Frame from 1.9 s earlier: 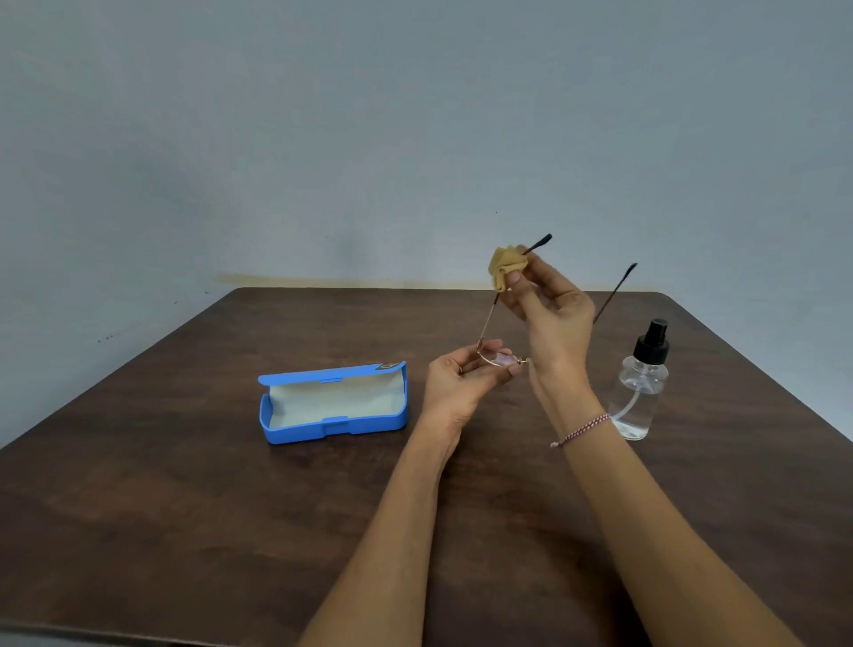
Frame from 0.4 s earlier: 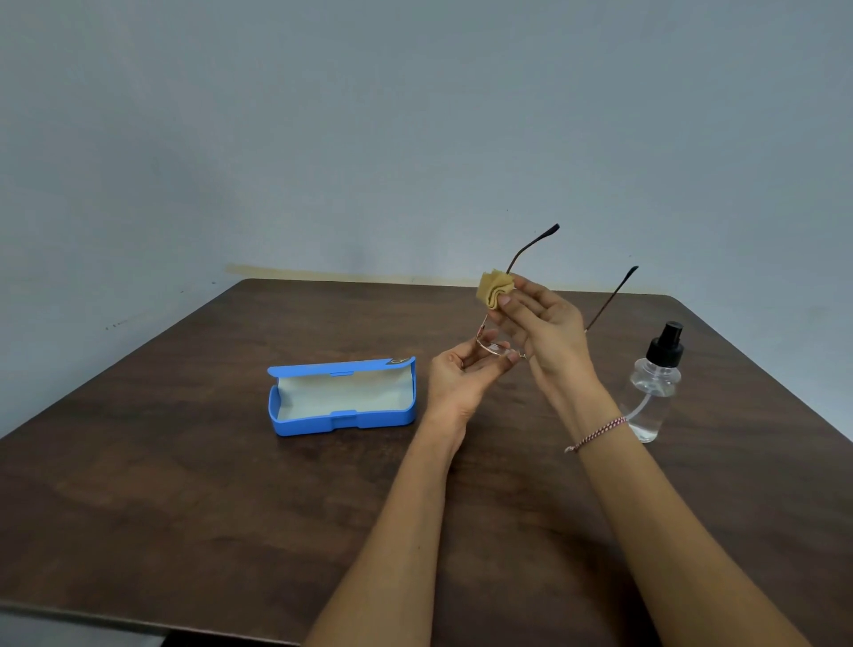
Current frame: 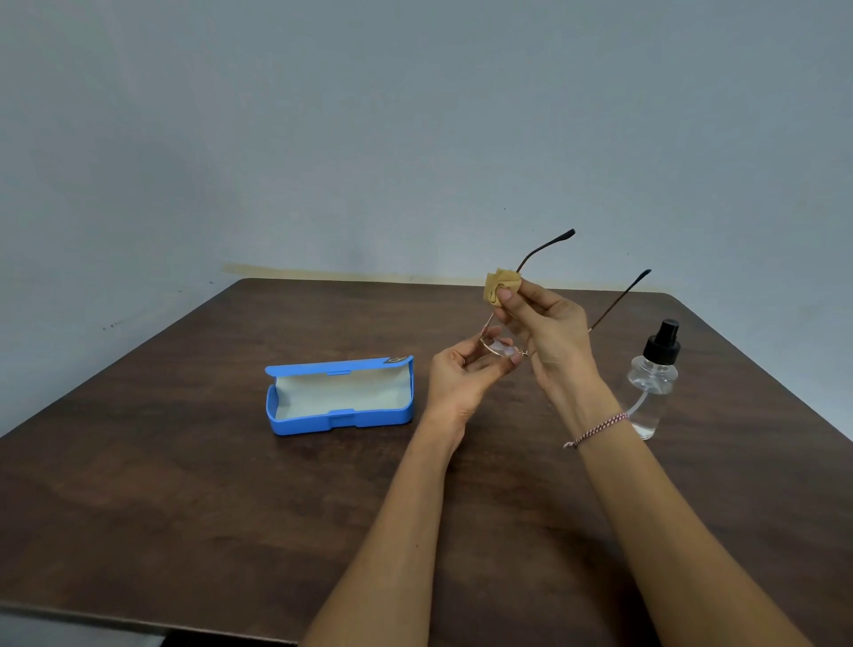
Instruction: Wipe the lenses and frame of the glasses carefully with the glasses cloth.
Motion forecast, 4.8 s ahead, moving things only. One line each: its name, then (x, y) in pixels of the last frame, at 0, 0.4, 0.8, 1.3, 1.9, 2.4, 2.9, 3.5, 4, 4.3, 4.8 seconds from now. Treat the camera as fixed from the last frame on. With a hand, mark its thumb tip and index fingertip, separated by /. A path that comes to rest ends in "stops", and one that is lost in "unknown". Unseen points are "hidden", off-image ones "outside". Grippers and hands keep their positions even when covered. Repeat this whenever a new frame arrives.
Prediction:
thin metal-framed glasses: (522, 351) (509, 338) (504, 338) (500, 340) (521, 344) (522, 349) (517, 343) (506, 342) (513, 348) stops
yellow glasses cloth: (501, 285) (473, 323) (469, 321) (469, 306) (519, 262) (562, 234) (490, 297) (480, 305) (546, 251) (557, 245) (566, 247)
left hand: (518, 359)/(504, 333) (507, 352)/(499, 332) (502, 351)/(494, 331) (504, 348)/(493, 324) (519, 359)/(505, 332) (519, 361)/(503, 334) (516, 353)/(501, 327) (507, 351)/(493, 325) (515, 364)/(500, 336) stops
right hand: (498, 295)/(501, 282) (467, 334)/(474, 316) (463, 331)/(469, 314) (468, 319)/(471, 298) (513, 275)/(525, 252) (551, 250)/(572, 225) (484, 307)/(492, 286) (475, 315)/(482, 292) (536, 264)/(556, 244) (548, 257)/(568, 235) (563, 256)/(565, 245)

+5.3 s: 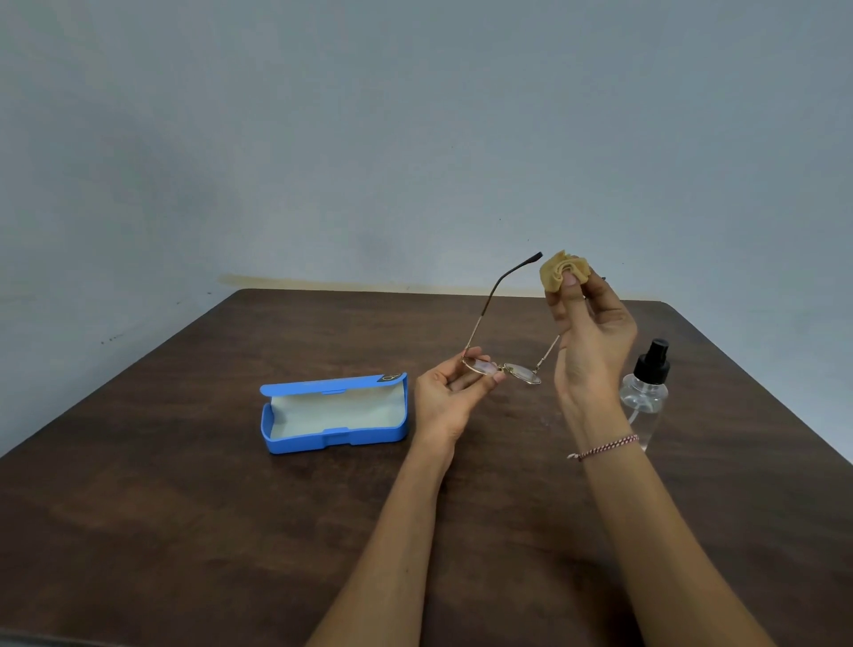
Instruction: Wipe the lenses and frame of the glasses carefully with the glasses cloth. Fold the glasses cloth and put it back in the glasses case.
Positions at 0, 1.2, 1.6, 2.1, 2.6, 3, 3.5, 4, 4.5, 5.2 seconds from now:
thin metal-framed glasses: (503, 367) (517, 403) (520, 436) stops
yellow glasses cloth: (564, 271) (577, 406) (580, 428) (584, 416) (485, 475) (442, 472) (466, 461) (454, 465) (464, 469) (464, 470)
left hand: (501, 381)/(486, 354) (494, 388)/(462, 365) (499, 401)/(465, 451) (501, 403)/(463, 444) (467, 446)/(466, 453) (424, 454)/(430, 445) (440, 460)/(437, 440) (442, 466)/(438, 452) (442, 460)/(445, 461) (429, 443)/(442, 451)
right hand: (565, 277)/(567, 267) (577, 403)/(576, 389) (582, 419)/(582, 407) (585, 412)/(588, 393) (488, 475)/(507, 454) (432, 504)/(443, 452) (484, 466)/(495, 441) (480, 461)/(483, 464) (476, 461)/(469, 448) (498, 452)/(487, 453)

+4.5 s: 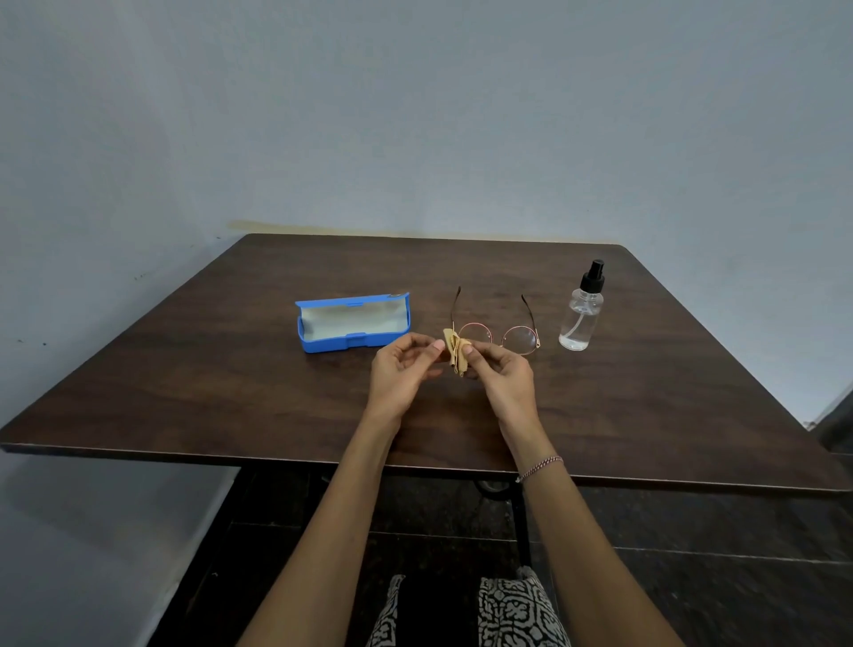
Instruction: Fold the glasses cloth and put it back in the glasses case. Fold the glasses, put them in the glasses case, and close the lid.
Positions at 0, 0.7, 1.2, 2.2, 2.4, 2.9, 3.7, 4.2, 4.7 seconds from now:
yellow glasses cloth: (456, 351) (456, 350) (407, 352) (349, 311) (351, 309) (350, 320) (350, 324) (357, 335) (368, 336)
left hand: (440, 345)/(442, 345) (430, 334)/(440, 340) (366, 348)/(360, 349) (323, 313)/(309, 309) (321, 311)/(309, 308) (314, 319)/(308, 312) (310, 326)/(313, 328) (314, 335)/(319, 338) (344, 321)/(345, 318)
right hand: (464, 347)/(459, 340) (479, 339)/(472, 339) (464, 338)/(457, 335) (397, 315)/(410, 300) (397, 315)/(406, 303) (400, 317)/(396, 312) (398, 319)/(406, 332) (412, 327)/(417, 338) (448, 322)/(449, 329)

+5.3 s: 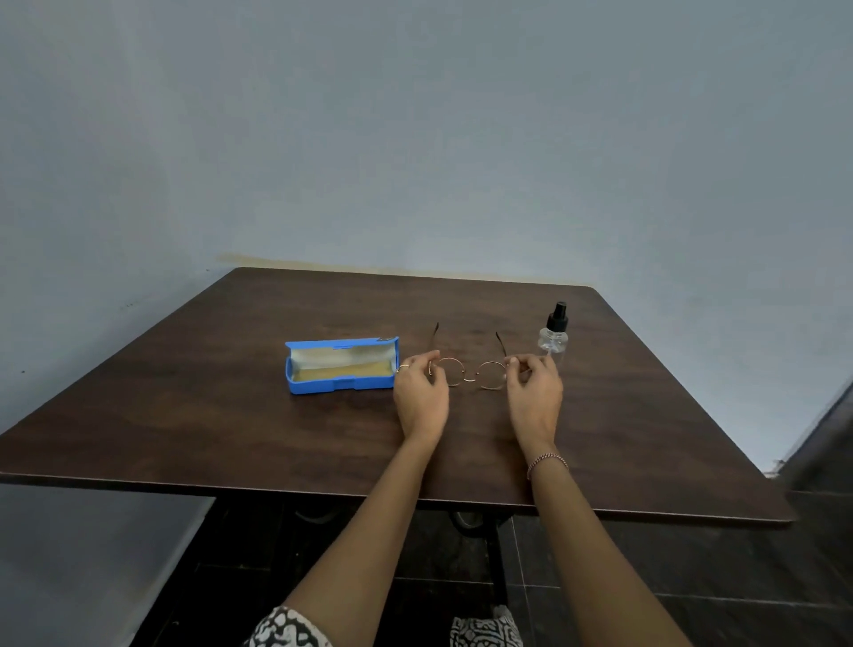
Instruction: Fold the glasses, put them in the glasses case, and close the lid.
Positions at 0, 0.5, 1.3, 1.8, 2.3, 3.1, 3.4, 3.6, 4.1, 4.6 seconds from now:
thin metal-framed glasses: (471, 375) (475, 376) (474, 372) (479, 375) (483, 377) (481, 369) (461, 370) (430, 368) (357, 359) (350, 359)
left hand: (434, 368)/(439, 354) (428, 367)/(427, 359) (434, 366)/(430, 363) (434, 371)/(428, 359) (439, 375)/(439, 358) (439, 364)/(434, 352) (411, 366)/(409, 362) (390, 371)/(385, 360) (317, 361)/(312, 358) (307, 363)/(310, 354)
right hand: (515, 359)/(507, 364) (515, 366)/(511, 375) (516, 376)/(524, 363) (515, 382)/(518, 367) (525, 382)/(521, 371) (528, 364)/(530, 362) (502, 368)/(507, 364) (476, 361)/(481, 362) (402, 353)/(398, 353) (394, 362)/(387, 354)

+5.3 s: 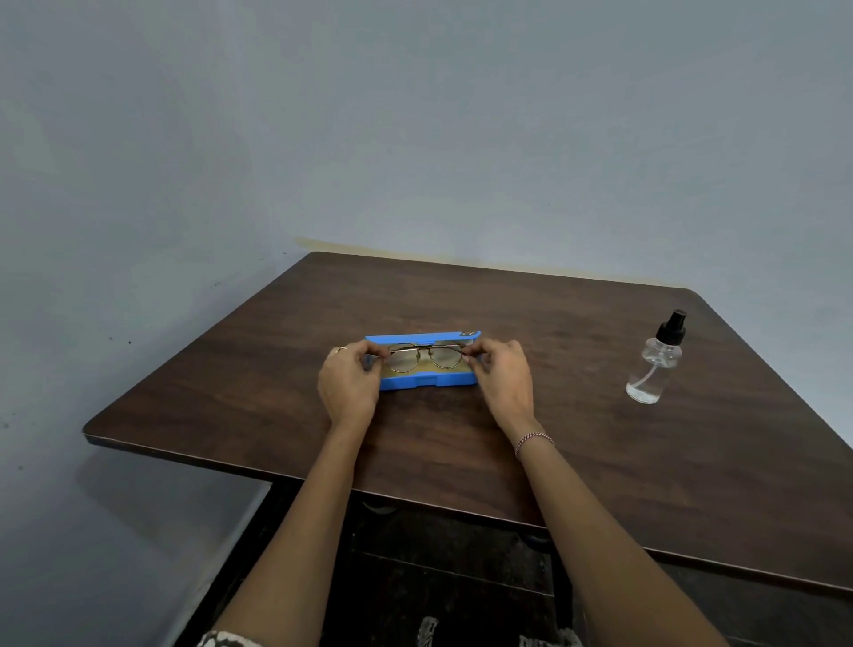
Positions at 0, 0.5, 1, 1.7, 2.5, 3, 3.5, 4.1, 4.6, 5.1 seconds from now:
blue glasses case: (422, 362) (422, 362) (422, 362) (422, 362) (433, 373) (435, 372) (434, 373) (488, 359) (495, 360) (495, 360)
left hand: (379, 359)/(386, 352) (384, 365)/(391, 358) (387, 358)/(389, 357) (395, 349)/(393, 322) (406, 361)/(408, 347) (410, 371)/(411, 352) (411, 373)/(386, 331) (451, 356)/(426, 335) (484, 323)/(459, 300) (635, 366)/(615, 349)
right hand: (468, 357)/(464, 348) (466, 365)/(467, 359) (469, 365)/(474, 364) (474, 343)/(484, 312) (467, 364)/(471, 350) (464, 371)/(478, 349) (463, 375)/(493, 348) (524, 361)/(549, 345) (589, 324)/(595, 311) (669, 376)/(680, 355)

